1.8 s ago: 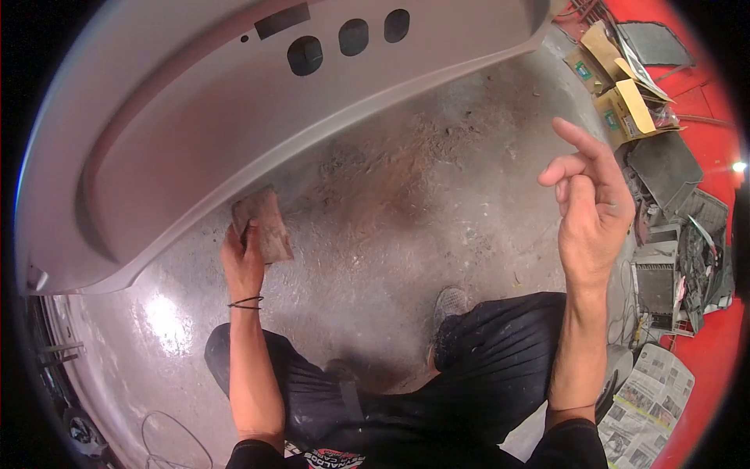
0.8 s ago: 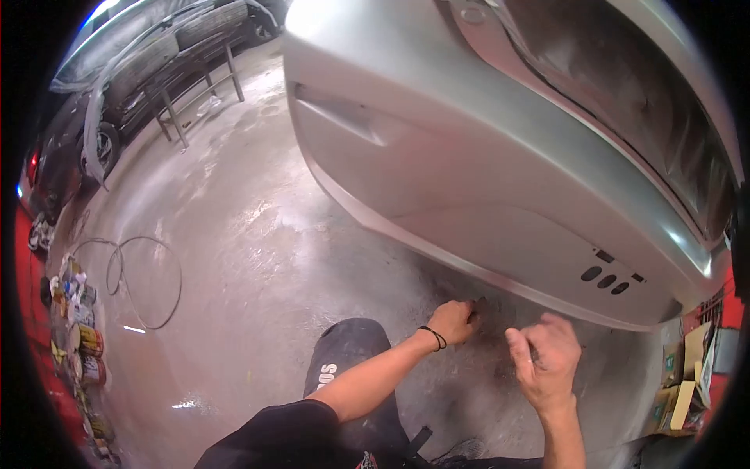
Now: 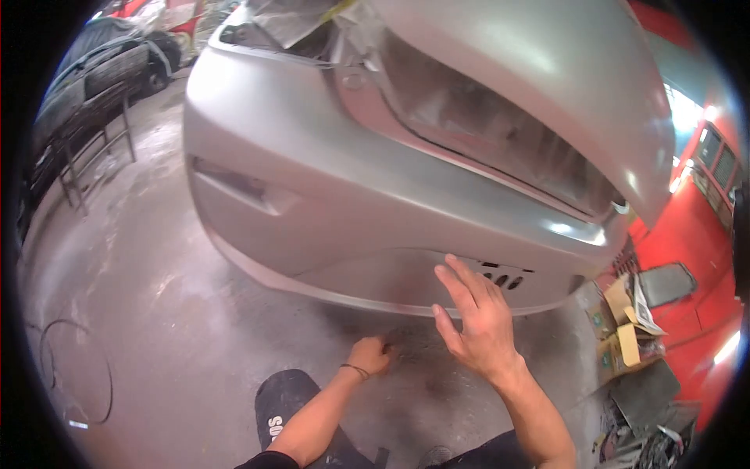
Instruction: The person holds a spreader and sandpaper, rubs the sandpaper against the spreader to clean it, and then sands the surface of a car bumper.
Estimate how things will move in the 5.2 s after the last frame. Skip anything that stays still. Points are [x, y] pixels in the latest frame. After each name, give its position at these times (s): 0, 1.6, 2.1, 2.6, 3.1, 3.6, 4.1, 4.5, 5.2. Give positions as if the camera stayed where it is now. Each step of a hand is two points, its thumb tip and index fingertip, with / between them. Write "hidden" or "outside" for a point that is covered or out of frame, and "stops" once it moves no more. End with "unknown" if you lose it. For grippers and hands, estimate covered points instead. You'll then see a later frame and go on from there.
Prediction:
large metal spreader with red putty stains: [390, 349] [399, 358] [397, 361] [417, 362] [443, 362] [452, 365] [447, 360] [446, 361] [432, 363]
small metal spreader: hidden hidden hidden hidden [467, 366] [469, 392] [416, 412] [424, 402] [418, 406]
right hand: [439, 314]/[439, 272] [439, 465]/[431, 459] outside unknown

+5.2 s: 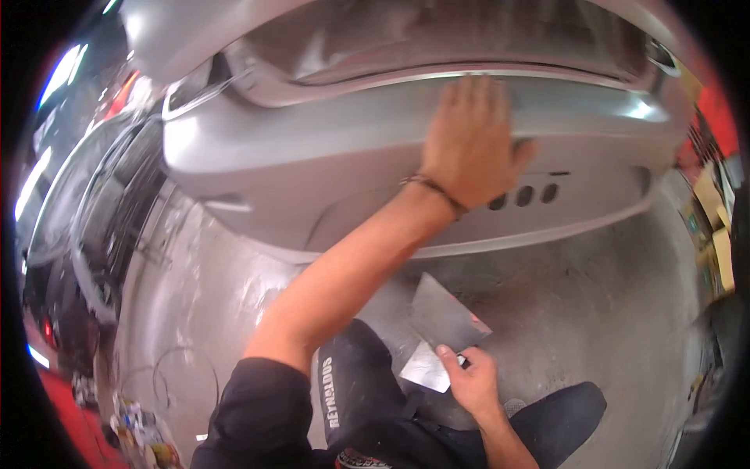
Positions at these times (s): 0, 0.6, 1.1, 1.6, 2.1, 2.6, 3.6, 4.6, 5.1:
large metal spreader with red putty stains: [445, 317] [460, 314] [457, 312] [456, 308] [466, 313] [466, 310] [483, 315] [512, 320] [610, 369]
small metal spreader: [428, 368] [434, 367] [433, 365] [434, 363] [436, 365] [441, 361] [457, 360] [497, 370] [587, 378]
left hand: [527, 139]/[493, 89] [259, 134]/[248, 108] [344, 139]/[329, 109] [425, 131]/[393, 92] [351, 115]/[345, 97] [352, 113]/[346, 97] [253, 216]/[228, 215] [388, 375]/[386, 356] outside/[397, 431]
right hand: [444, 351]/[451, 357] [454, 350]/[458, 355] [452, 346]/[456, 349] [455, 347]/[459, 351] [460, 351]/[463, 357] [462, 345]/[466, 348] [476, 345]/[485, 363] [511, 349]/[506, 360] [603, 404]/[591, 402]

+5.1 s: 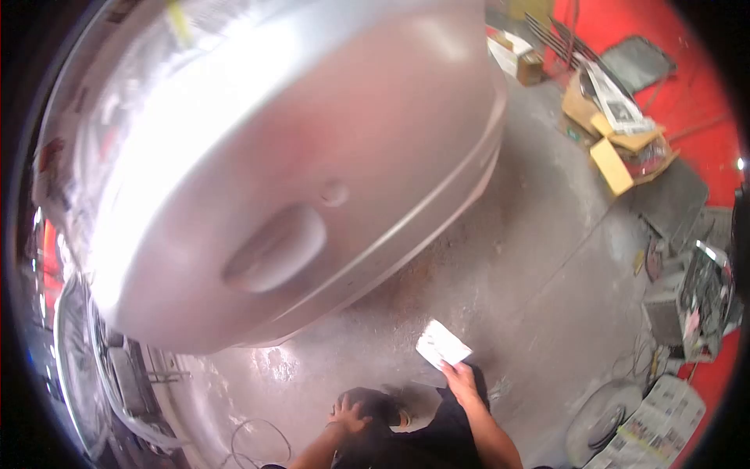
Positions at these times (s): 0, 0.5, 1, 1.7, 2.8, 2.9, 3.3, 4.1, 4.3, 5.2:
large metal spreader with red putty stains: [445, 344] [528, 407] [417, 401] [246, 463] [315, 444] [317, 454] outside outside outside outside
small metal spreader: [429, 353] hidden hidden outside [445, 358] [452, 324] [514, 235] [527, 239] [528, 246] outside
left hand: [370, 418]/[359, 401] outside outside outside/[256, 465] [316, 448]/[320, 457] [320, 455]/[323, 466] outside outside outside outside
right hand: [441, 365]/[442, 361] [526, 417]/[534, 417] [420, 425]/[438, 416] outside [447, 358]/[445, 333] [462, 325]/[454, 304] [518, 228]/[501, 227] [525, 226]/[510, 230] [528, 233]/[512, 235] [363, 468]/outside

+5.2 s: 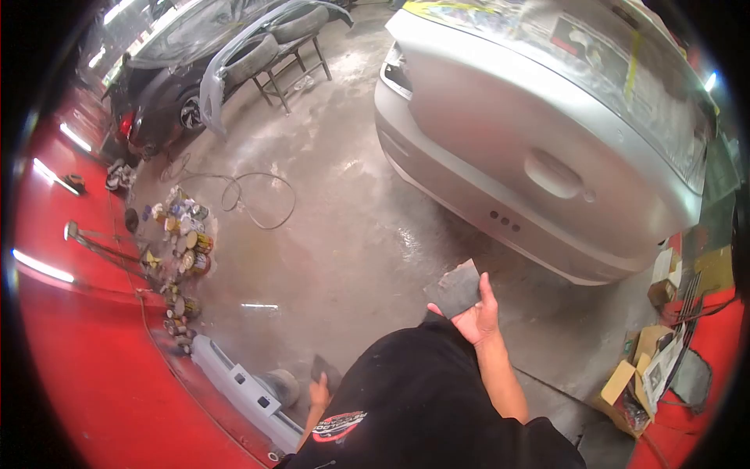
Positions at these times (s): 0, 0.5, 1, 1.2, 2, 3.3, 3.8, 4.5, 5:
large metal spreader with red putty stains: [325, 373] [269, 214] [242, 181] [245, 154] [287, 43] [275, 28] [269, 31] [262, 31] [261, 65]
small metal spreader: [454, 290] [345, 213] [279, 153] [286, 137] [307, 54] [276, 34] [273, 33] [264, 31] [252, 58]
left hand: [325, 371]/[321, 372] [261, 216]/[270, 213] [236, 180]/[238, 180] [242, 153]/[241, 153] [284, 44]/[291, 42] [269, 34]/[275, 36] [271, 30]/[278, 35] [257, 34]/[266, 30] [252, 57]/[274, 49]
right hand: [487, 275]/[459, 270] [358, 193]/[344, 199] [284, 131]/[280, 145] [287, 124]/[289, 133] [307, 50]/[313, 54] [275, 28]/[279, 27] [273, 26]/[280, 29] [264, 30]/[269, 30] [257, 65]/[265, 67]

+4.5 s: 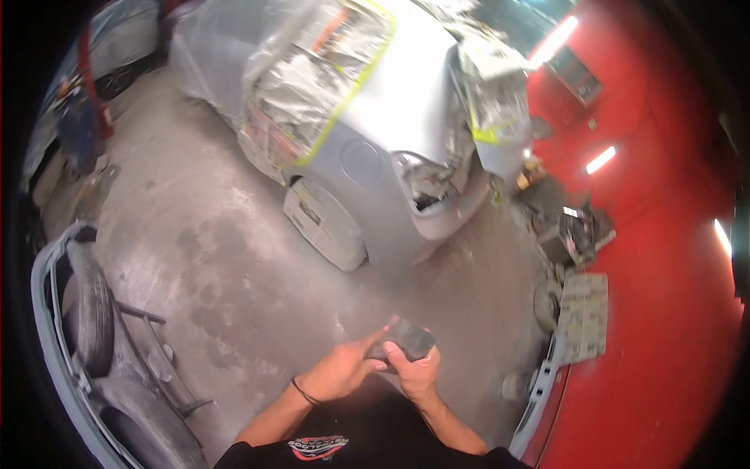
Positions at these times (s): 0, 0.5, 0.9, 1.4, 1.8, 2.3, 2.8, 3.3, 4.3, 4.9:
large metal spreader with red putty stains: [408, 340] [487, 321] [529, 322] [569, 310] [589, 285] [599, 276] [599, 247] [602, 228] [599, 206] [599, 198]
small metal spreader: [375, 348] [463, 351] [542, 329] [564, 349] [590, 300] [597, 270] [593, 246] [596, 230] [598, 207] [595, 202]
left hand: [382, 366]/[386, 335] [466, 348]/[453, 307] [532, 316]/[525, 322] [572, 304]/[568, 309] [590, 287]/[591, 287] [597, 268]/[596, 268] [596, 248]/[593, 247] [600, 225]/[597, 230] [599, 209]/[597, 206] [596, 203]/[594, 203]
right hand: [388, 342]/[395, 326] [494, 324]/[488, 316] [526, 347]/[518, 345] [573, 351]/[569, 347] [595, 298]/[592, 299] [600, 273]/[598, 274] [599, 245]/[598, 246] [603, 227]/[600, 228] [599, 206]/[598, 205] [600, 197]/[598, 195]

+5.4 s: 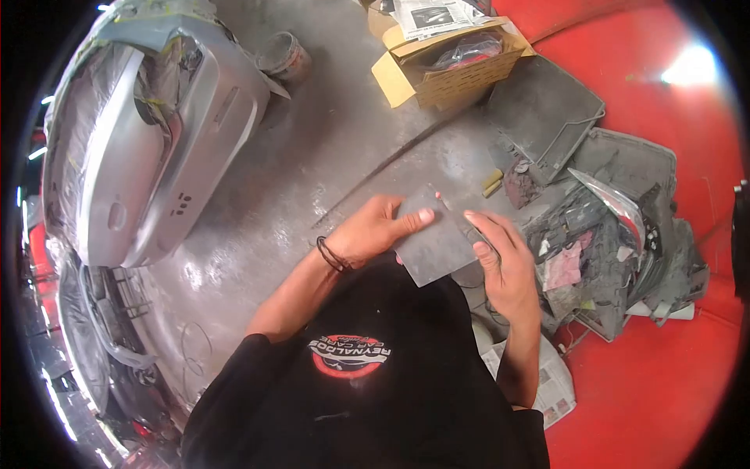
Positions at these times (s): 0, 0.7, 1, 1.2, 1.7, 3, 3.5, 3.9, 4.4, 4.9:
large metal spreader with red putty stains: [431, 240] [361, 190] [357, 145] [387, 142] [372, 133] [305, 147] [336, 161] [354, 162] [333, 179] [242, 180]
small metal spreader: [473, 231] [420, 136] [397, 132] [438, 131] [449, 112] [409, 168] [391, 126] [386, 129] [348, 199] hidden
left hand: [431, 215]/[432, 223] [353, 184]/[374, 182] [344, 143]/[367, 147] [361, 137]/[384, 143] [384, 144]/[384, 123] [301, 166]/[317, 147] [343, 171]/[345, 139] [371, 175]/[377, 177] [333, 189]/[346, 202] [262, 210]/[251, 202]
right hand: [474, 245]/[470, 219] [441, 132]/[441, 126] [402, 152]/[404, 148] [434, 137]/[432, 132] [440, 110]/[461, 95] [417, 142]/[398, 152] [372, 134]/[399, 110] [364, 142]/[385, 126] [453, 219]/[459, 223] [500, 198]/[488, 193]

